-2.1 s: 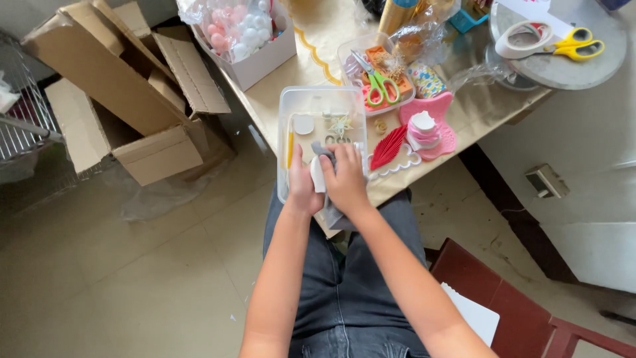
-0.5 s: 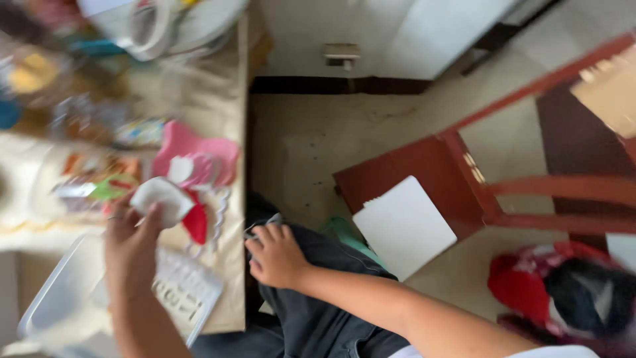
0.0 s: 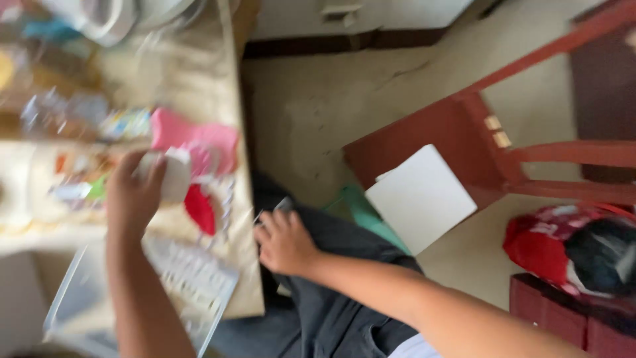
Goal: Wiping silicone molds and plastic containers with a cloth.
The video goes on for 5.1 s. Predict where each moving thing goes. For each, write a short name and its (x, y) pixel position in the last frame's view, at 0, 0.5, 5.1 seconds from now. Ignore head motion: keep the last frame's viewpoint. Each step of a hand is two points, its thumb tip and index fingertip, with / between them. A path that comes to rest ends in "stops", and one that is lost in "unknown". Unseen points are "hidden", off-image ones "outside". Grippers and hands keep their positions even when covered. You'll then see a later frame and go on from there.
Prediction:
small white silicone mold: (169, 177) hidden (182, 141)
left hand: (157, 161)/(148, 154) (186, 112)/(173, 113) outside
right hand: (262, 251)/(259, 232) (250, 238)/(248, 219) (278, 196)/(277, 178)

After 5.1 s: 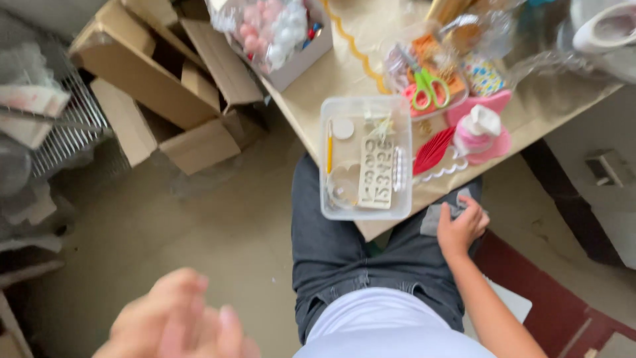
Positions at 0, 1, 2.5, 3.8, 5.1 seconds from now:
gray cloth: (441, 214) (447, 246) (431, 230) (400, 163) (387, 162)
white silicone number mold: (377, 169) (377, 169) (369, 162) (363, 165) (353, 175)
left hand: (227, 321)/(220, 334) (317, 262)/(331, 251) (366, 169)/(357, 164) (351, 173)/(354, 155) (348, 171)/(352, 162)
right hand: (444, 207)/(463, 199) (462, 257)/(468, 241) (457, 222)/(453, 219) (418, 144)/(396, 132) (368, 165)/(366, 153)

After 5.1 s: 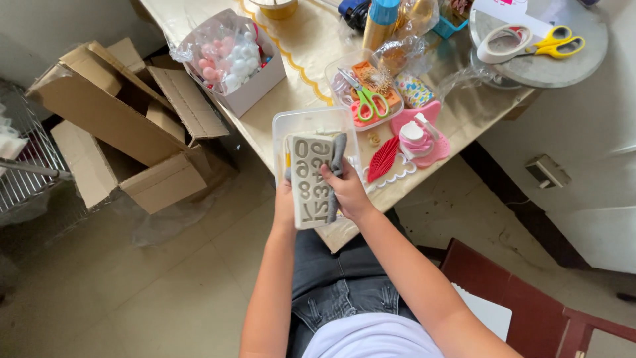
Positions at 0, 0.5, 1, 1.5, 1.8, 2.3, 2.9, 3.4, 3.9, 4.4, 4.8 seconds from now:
gray cloth: (338, 164) (344, 166) (343, 179) (360, 157) (312, 193) (351, 170) (290, 208) (349, 166) (392, 166) (407, 168) (375, 163)
white silicone number mold: (312, 181) (317, 182) (318, 175) (329, 180) (282, 202) (300, 194) (311, 184) (305, 199) stops
left hand: (308, 178)/(310, 170) (299, 169)/(307, 170) (260, 170)/(287, 161) (280, 172)/(317, 161) (273, 181)/(304, 164) (277, 182)/(301, 168) (268, 187)/(299, 161) (278, 191)/(307, 161) (276, 190)/(302, 161) (276, 188)/(303, 161) (278, 187)/(307, 160)
right hand: (322, 168)/(320, 159) (329, 170)/(332, 161) (335, 164)/(335, 159) (344, 191)/(348, 168) (304, 239)/(312, 179) (366, 167)/(360, 150) (285, 216)/(281, 205) (358, 155)/(363, 152) (418, 158)/(412, 138) (426, 182)/(424, 174) (376, 174)/(379, 166)

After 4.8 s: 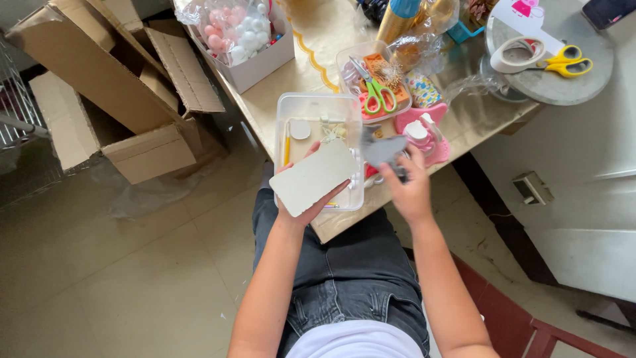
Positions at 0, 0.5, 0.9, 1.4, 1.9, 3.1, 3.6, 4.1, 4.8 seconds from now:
gray cloth: (386, 153) (373, 173) (378, 204) (380, 200) (372, 195) (400, 178) (400, 196) (378, 217) (373, 198)
white silicone number mold: (312, 178) (329, 190) (338, 186) (344, 185) (332, 193) (336, 196) stops
left hand: (286, 164)/(318, 141) (306, 164)/(343, 152) (294, 159)/(300, 140) (352, 213)/(349, 163) (330, 216)/(344, 170) (360, 215)/(354, 172) stops
right hand: (386, 165)/(389, 157) (363, 170)/(370, 154) (373, 178)/(379, 169) (376, 176)/(381, 168) (359, 178)/(368, 167) (407, 167)/(410, 159) (408, 184)/(393, 161) (385, 213)/(374, 191) (383, 202)/(367, 180)

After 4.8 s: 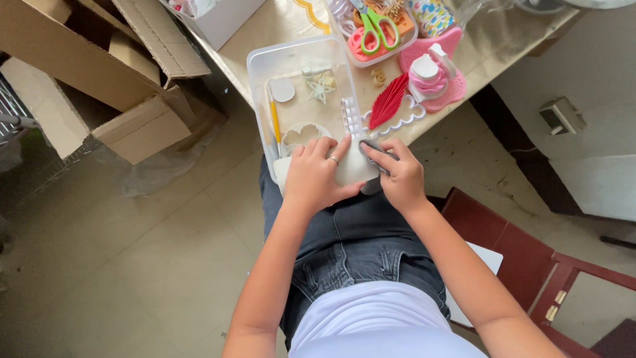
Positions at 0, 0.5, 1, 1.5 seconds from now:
gray cloth: (373, 166) (373, 167) (361, 187) (393, 156)
right hand: (384, 169)/(363, 146) (385, 162)/(369, 143) (372, 158)/(370, 147) (437, 145)/(390, 135)

